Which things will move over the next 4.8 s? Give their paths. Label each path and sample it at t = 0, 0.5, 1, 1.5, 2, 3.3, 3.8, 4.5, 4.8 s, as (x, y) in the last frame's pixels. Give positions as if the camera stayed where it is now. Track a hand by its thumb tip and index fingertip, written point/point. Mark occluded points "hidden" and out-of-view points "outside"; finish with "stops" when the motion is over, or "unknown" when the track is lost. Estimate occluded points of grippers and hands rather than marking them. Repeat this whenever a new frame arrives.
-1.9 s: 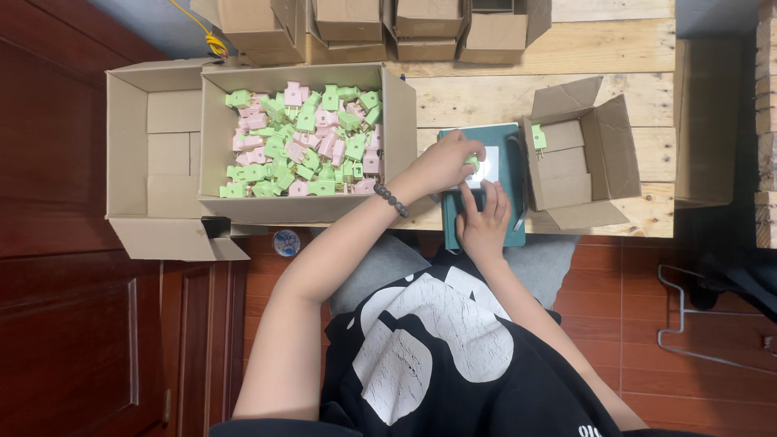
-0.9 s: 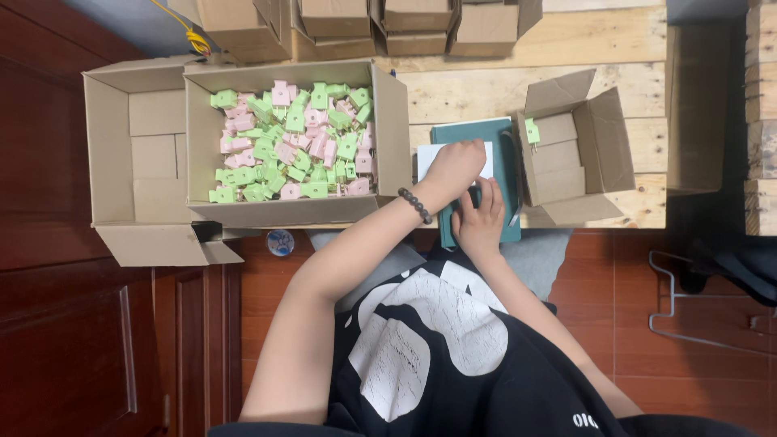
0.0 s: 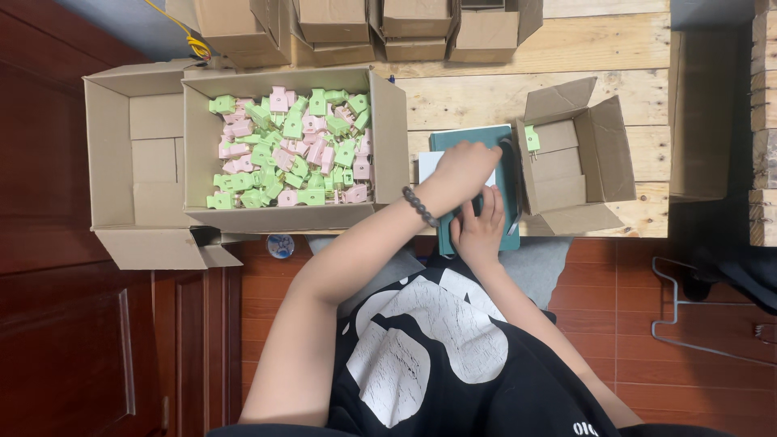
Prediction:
green plug adapter: (469, 157) (471, 157) (473, 157) (457, 210) (561, 139) (533, 156) stops
green plug adapter: hidden hidden hidden hidden hidden hidden (375, 140) (467, 244) (469, 249)
left hand: (481, 167)/(487, 162) (488, 172)/(488, 174) (478, 177)/(470, 154) (455, 225)/(455, 192) (458, 239)/(462, 211) (327, 136)/(341, 132) (376, 156)/(374, 119) (455, 259)/(463, 224) (457, 273)/(455, 230)
right hand: (462, 214)/(463, 197) (459, 215)/(467, 204) (463, 213)/(460, 192) (467, 224)/(472, 199) (556, 152)/(562, 141) (548, 217)/(545, 207) (517, 237)/(519, 218) (479, 257)/(497, 232) (485, 254)/(493, 230)

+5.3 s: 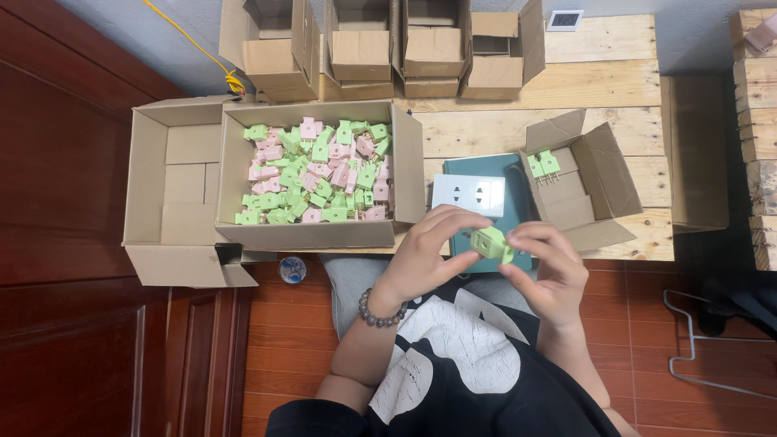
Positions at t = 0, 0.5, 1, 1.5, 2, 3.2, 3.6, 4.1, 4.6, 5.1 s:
green plug adapter: (490, 244) (498, 253) (499, 249) (497, 245) (503, 250) (499, 252) (498, 257) (445, 185) hidden hidden
left hand: (482, 252)/(491, 224) (497, 268)/(505, 237) (491, 266)/(485, 239) (486, 260)/(494, 250) (490, 259)/(502, 230) (485, 268)/(486, 237) (488, 265)/(500, 243) (451, 194)/(447, 171) (459, 197)/(456, 194) (458, 190)/(459, 191)
right hand: (498, 262)/(507, 242) (492, 255)/(496, 225) (516, 254)/(517, 238) (512, 260)/(521, 256) (511, 260)/(534, 244) (514, 268)/(534, 243) (508, 252)/(513, 236) (480, 223)/(480, 204) (461, 233)/(464, 207) (447, 237)/(463, 207)

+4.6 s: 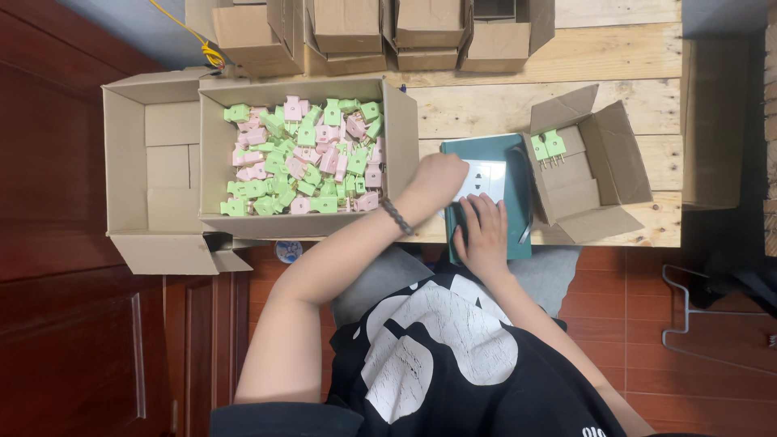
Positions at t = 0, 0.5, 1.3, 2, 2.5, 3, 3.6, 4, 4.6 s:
green plug adapter: hidden hidden hidden hidden (496, 159) (481, 175) (463, 195) (450, 210) (521, 211)
left hand: (456, 185)/(453, 182) (455, 177)/(456, 179) (480, 182)/(483, 183) (487, 183)/(485, 188) (489, 166)/(499, 147) (454, 177)/(458, 177) (456, 179)/(457, 176) (451, 217)/(459, 187) (464, 245)/(473, 197)
right hand: (458, 225)/(461, 199) (443, 228)/(460, 197) (446, 229)/(462, 200) (442, 231)/(466, 203) (446, 229)/(463, 197) (445, 228)/(462, 195) (442, 230)/(461, 198) (458, 234)/(472, 198) (523, 214)/(521, 206)

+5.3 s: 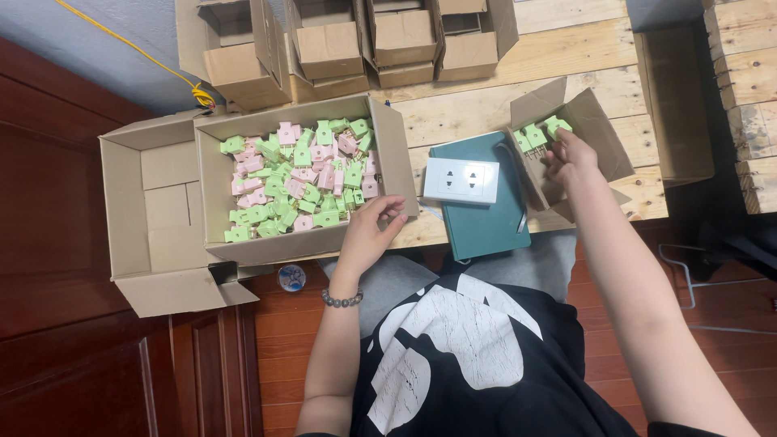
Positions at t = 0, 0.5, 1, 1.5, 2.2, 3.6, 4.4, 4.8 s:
left hand: (405, 218)/(404, 202) (403, 220)/(401, 205) (401, 220)/(400, 206) (377, 211)/(380, 197) (352, 146)/(347, 143) (474, 266)/(476, 234) (474, 273)/(478, 243) (462, 258)/(468, 240)
right hand: (554, 125)/(557, 139) (554, 138)/(555, 145) (555, 137)/(553, 146) (562, 129)/(557, 147) (563, 238)/(555, 233) (492, 257)/(500, 234) (487, 259)/(493, 236) (490, 263)/(497, 243)

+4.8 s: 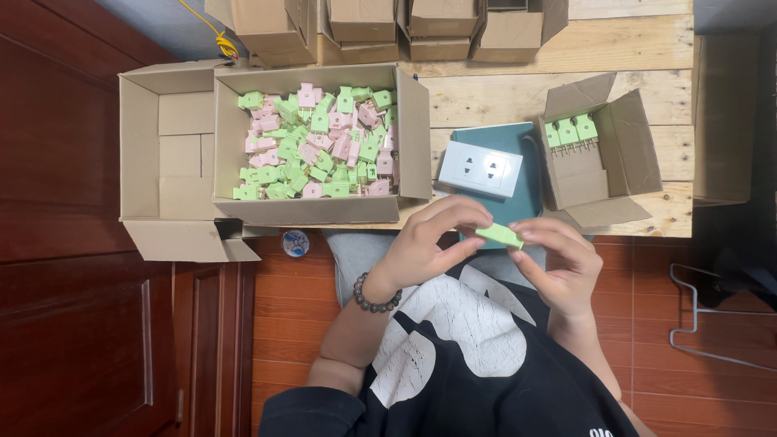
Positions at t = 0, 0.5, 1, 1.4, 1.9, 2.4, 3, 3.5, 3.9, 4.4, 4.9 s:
green plug adapter: (499, 235) (502, 244) (499, 236) (461, 167) hidden hidden hidden hidden (498, 142) (491, 143) (485, 143)
left hand: (485, 240)/(495, 222) (494, 255)/(506, 236) (495, 248)/(505, 215) (464, 183)/(467, 155) (477, 161)/(474, 165) (475, 164)/(475, 153) (500, 171)/(504, 167) (501, 165)/(502, 166) (497, 158)/(506, 138) (505, 168)/(506, 167) (499, 165)/(501, 162)
right hand: (511, 251)/(522, 230) (517, 236)/(512, 213) (502, 253)/(521, 223) (487, 201)/(502, 173) (455, 222)/(465, 186) (457, 222)/(468, 184) (459, 222)/(471, 187) (455, 225)/(472, 195) (460, 224)/(472, 182) (458, 224)/(473, 191) (456, 227)/(474, 196)

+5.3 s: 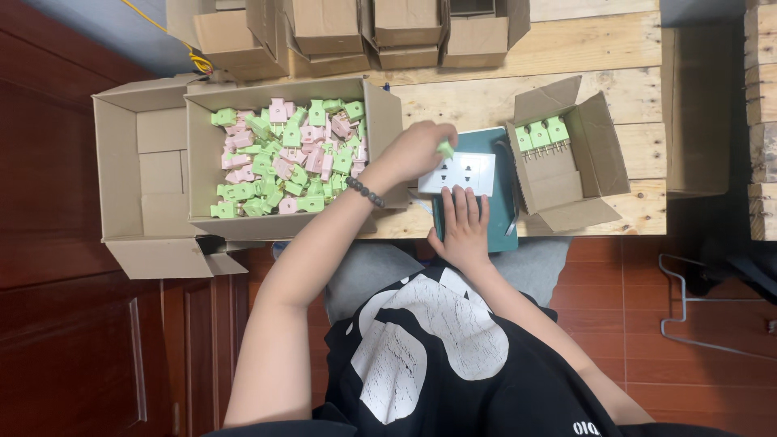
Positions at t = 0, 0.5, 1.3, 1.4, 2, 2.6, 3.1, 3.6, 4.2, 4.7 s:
green plug adapter: (446, 149) hidden hidden hidden (446, 165) (460, 200) (526, 179) (538, 186) (532, 195) (529, 199)
left hand: (442, 156)/(453, 144) (432, 173)/(442, 177) (444, 171)/(444, 173) (441, 174)/(445, 168) (448, 183)/(443, 160) (458, 212)/(463, 188) (437, 223)/(441, 206) (433, 228)/(439, 216) (386, 208)/(392, 194) (315, 113)/(303, 114)
right hand: (434, 229)/(443, 188) (433, 228)/(443, 187) (432, 229)/(443, 191) (432, 229)/(443, 189) (430, 231)/(443, 190) (472, 206)/(476, 192) (535, 181)/(540, 165) (544, 184)/(546, 172) (534, 193)/(533, 185) (531, 208)/(534, 193)

